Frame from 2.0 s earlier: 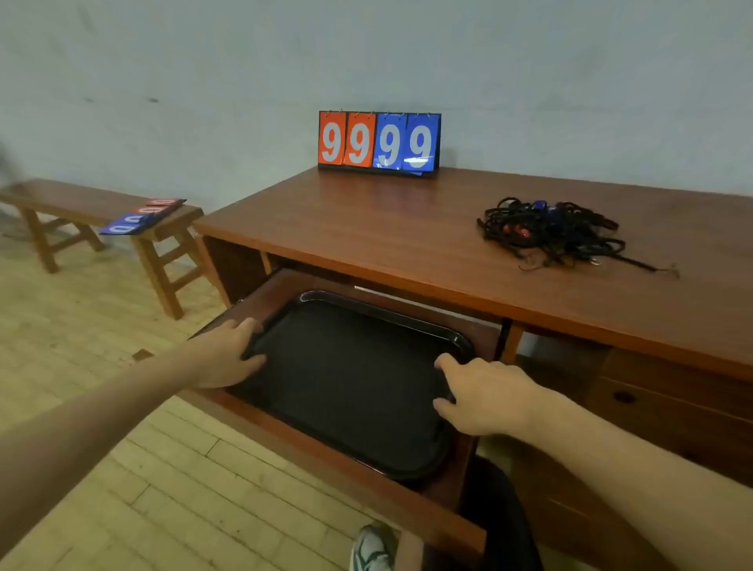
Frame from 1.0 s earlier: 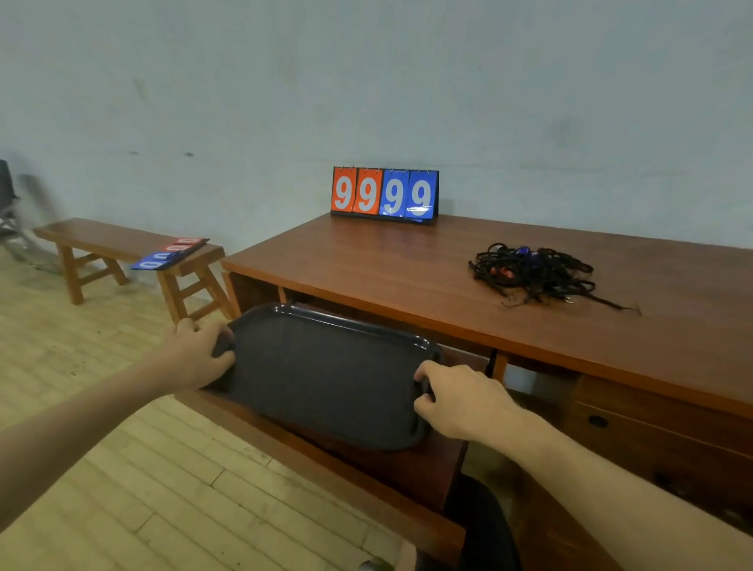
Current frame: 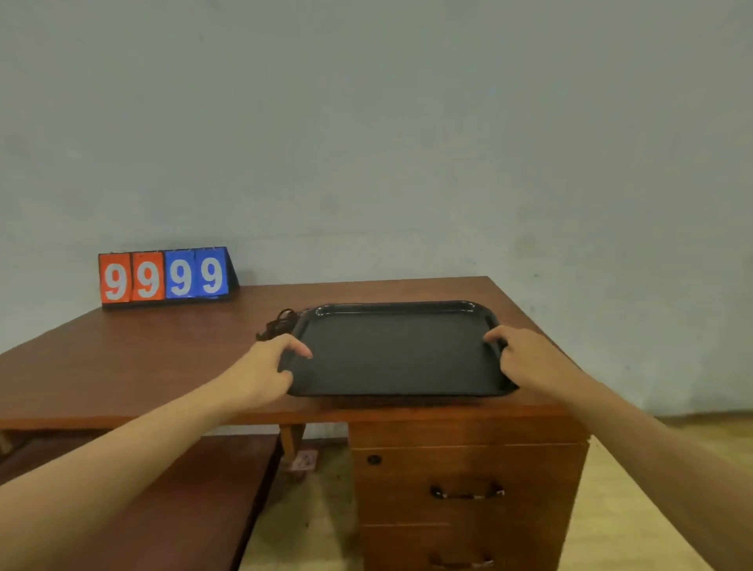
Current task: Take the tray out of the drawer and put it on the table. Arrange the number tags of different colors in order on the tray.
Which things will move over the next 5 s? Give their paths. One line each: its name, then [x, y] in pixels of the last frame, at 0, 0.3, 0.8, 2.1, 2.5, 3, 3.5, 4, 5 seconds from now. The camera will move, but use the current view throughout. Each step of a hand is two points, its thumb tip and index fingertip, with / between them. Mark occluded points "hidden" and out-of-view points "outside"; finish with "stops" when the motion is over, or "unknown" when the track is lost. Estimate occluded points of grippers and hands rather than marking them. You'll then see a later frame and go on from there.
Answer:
black plastic tray: [398, 348] [447, 353] [461, 363] [483, 359] stops
tangle of black lanyards: [280, 325] [280, 325] [280, 325] [280, 325] [304, 332] [303, 334] [309, 333] stops
left hand: [286, 375]/[310, 357] [370, 366]/[383, 348] [392, 369]/[399, 355] [279, 332]/[280, 321] [292, 330]/[290, 330] [283, 334]/[290, 331] [277, 335]/[288, 327] [277, 331]/[282, 331] [289, 332]/[283, 333]
right hand: [506, 347]/[484, 334] [553, 347]/[531, 333] [555, 353]/[537, 342] [411, 330]/[404, 328] [315, 316]/[310, 315] [301, 333]/[291, 325] [307, 334]/[303, 322] [294, 331]/[309, 319] [292, 325]/[308, 316]

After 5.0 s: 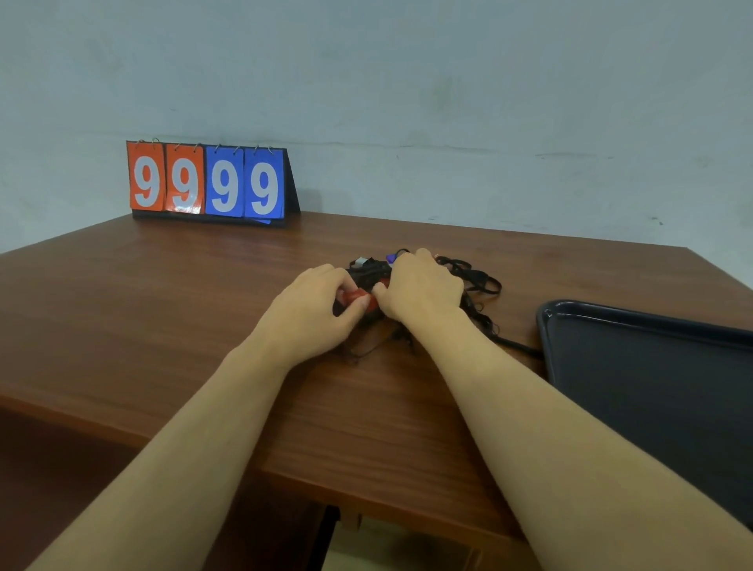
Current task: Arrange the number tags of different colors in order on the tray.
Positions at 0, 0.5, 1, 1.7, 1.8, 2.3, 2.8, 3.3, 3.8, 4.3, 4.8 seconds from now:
tangle of black lanyards: [406, 300] [405, 309] [409, 305] [406, 312] [404, 312] [409, 315] [403, 318] stops
red whistle with ring: [358, 299] [356, 278] [360, 273] [332, 277] [334, 281] [342, 286] [322, 272] [306, 261] [321, 267] [325, 271] [335, 276]
red whistle with ring: hidden hidden hidden hidden hidden hidden [358, 287] [361, 273] [377, 248] stops
left hand: [370, 298]/[360, 297] [355, 274]/[358, 268] [356, 271]/[358, 265] [353, 275]/[357, 266] [356, 282]/[360, 272] [368, 291]/[370, 281] [350, 264]/[351, 273] [341, 249]/[344, 257] [358, 256]/[354, 256] [353, 263]/[350, 264] [364, 272]/[362, 272]
right hand: [375, 284]/[400, 273] [381, 266]/[405, 282] [397, 248]/[408, 275] [376, 257]/[388, 243] [375, 257]/[390, 226] [375, 254]/[374, 254] [359, 286]/[371, 271] [370, 262]/[355, 257] [363, 248]/[350, 246] [363, 256]/[351, 252] [362, 253]/[355, 256]

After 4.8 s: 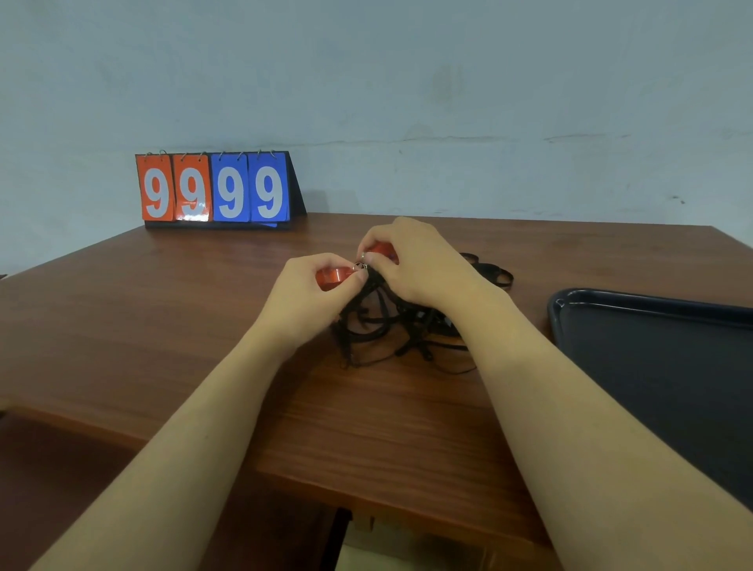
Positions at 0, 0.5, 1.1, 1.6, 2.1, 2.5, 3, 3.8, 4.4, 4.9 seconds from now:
tangle of black lanyards: [406, 316] [406, 318] [403, 313] [429, 297] stops
red whistle with ring: [334, 277] [337, 286] [326, 273] [339, 256] [440, 243] [575, 257] [584, 263] [589, 287] [582, 302] [581, 300]
red whistle with ring: [381, 251] [376, 263] [399, 253] [459, 213] [617, 306] [616, 301] [624, 272] [619, 275] stops
left hand: [365, 270]/[364, 270] [366, 289]/[364, 289] [342, 268]/[325, 256] [360, 254]/[352, 269] [468, 238]/[457, 253] [591, 246]/[576, 255] [600, 259]/[582, 255] [598, 274]/[581, 274] [594, 279]/[587, 272] [594, 279]/[585, 273]
right hand: [363, 252]/[356, 255] [358, 261]/[352, 263] [386, 251]/[398, 241] [416, 215]/[446, 241] [602, 273]/[613, 316] [601, 271]/[605, 310] [600, 266]/[609, 266] [603, 271]/[612, 266] stops

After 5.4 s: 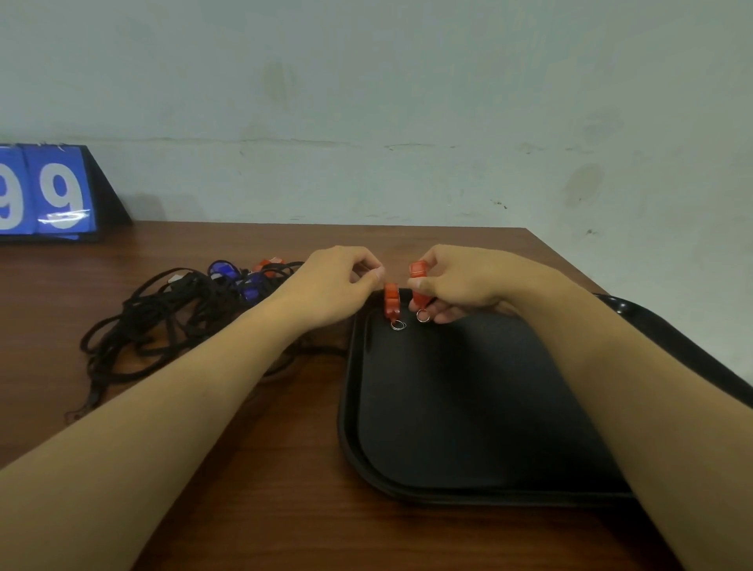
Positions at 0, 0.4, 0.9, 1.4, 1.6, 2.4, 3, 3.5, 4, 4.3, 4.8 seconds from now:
red whistle with ring: [419, 285] [418, 286] [416, 290] [416, 297] [413, 299] [414, 304] stops
red whistle with ring: [269, 264] [269, 264] [269, 264] [269, 264] [269, 264] [269, 264] [269, 263] [268, 247] [266, 230] [258, 219] [236, 209]
left hand: [383, 267]/[385, 267] [357, 256]/[361, 255] [346, 259]/[350, 264] [336, 266]/[342, 272] [318, 251]/[331, 257] [246, 235]/[265, 233] [276, 269]/[275, 250] [277, 269]/[285, 269] [276, 237]/[269, 219] [263, 223]/[260, 205] [233, 210]/[232, 195]
right hand: [409, 278]/[412, 289] [404, 274]/[412, 287] [404, 279]/[409, 288] [408, 285]/[413, 292] [405, 288]/[411, 294] [404, 285]/[410, 293] [415, 271]/[420, 281] [425, 259]/[424, 264] [419, 256]/[419, 260] [401, 249]/[395, 250] [280, 249]/[279, 252]

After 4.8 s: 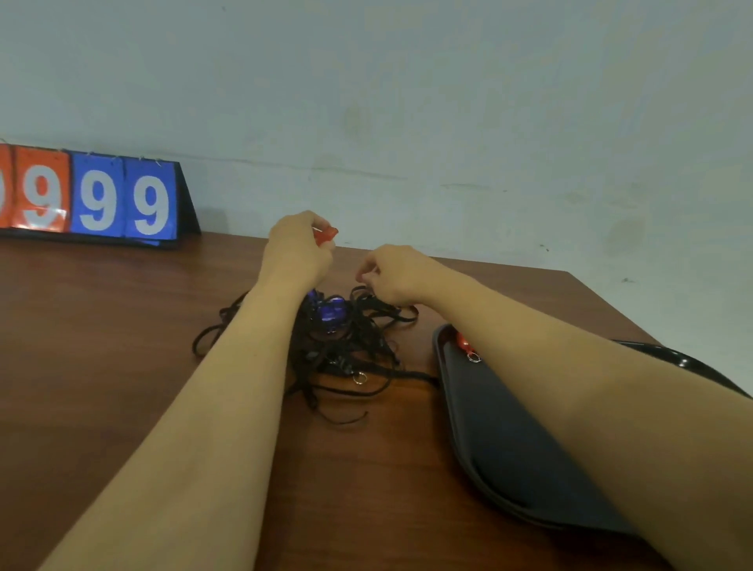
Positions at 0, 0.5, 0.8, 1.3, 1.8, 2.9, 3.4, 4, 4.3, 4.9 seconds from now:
red whistle with ring: [325, 234] [311, 233] [314, 235] [318, 238] [320, 239] [326, 238] [445, 282] [527, 339] [522, 339] [512, 337]
blue whistle with ring: [333, 310] [333, 310] [333, 310] [333, 310] [333, 310] [379, 251] [538, 273] [546, 312] stops
left hand: [329, 237]/[326, 223] [311, 238]/[309, 224] [312, 240]/[312, 226] [317, 243]/[316, 229] [320, 245]/[319, 231] [336, 239]/[324, 232] [462, 258]/[446, 255] [544, 329]/[518, 320] [538, 322]/[515, 313] [526, 320]/[512, 309]
right hand: [365, 275]/[358, 278] [325, 296]/[332, 302] [332, 312]/[333, 303] [338, 318]/[350, 301] [342, 279]/[371, 288] [375, 251]/[388, 241] [526, 261]/[527, 268] [533, 315]/[533, 305] stops

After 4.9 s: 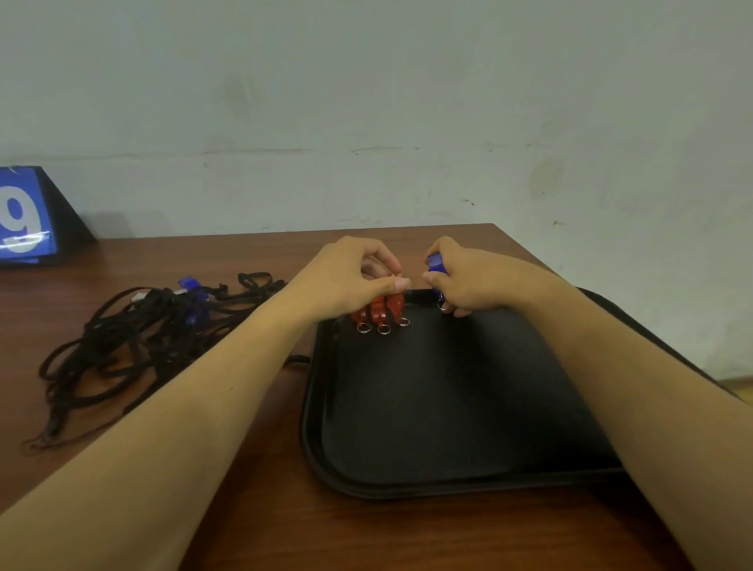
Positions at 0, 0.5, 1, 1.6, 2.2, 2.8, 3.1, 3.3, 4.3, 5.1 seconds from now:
blue whistle with ring: [437, 271] [438, 269] [437, 271] [435, 275] [430, 279] [431, 280] [431, 280] [431, 280] [426, 285] [423, 289]
left hand: [409, 281]/[399, 272] [419, 281]/[415, 278] [414, 289]/[407, 288] [412, 285]/[407, 275] [411, 279]/[403, 277] [415, 272]/[404, 280] [417, 266]/[398, 284] [411, 278]/[399, 288] [399, 275]/[402, 276] [408, 303]/[399, 285]
right hand: [424, 274]/[429, 260] [425, 272]/[432, 258] [423, 274]/[430, 262] [421, 279]/[433, 262] [418, 278]/[427, 269] [419, 278]/[430, 270] [418, 278]/[429, 268] [419, 277]/[430, 268] [414, 281]/[423, 271] [414, 279]/[418, 273]

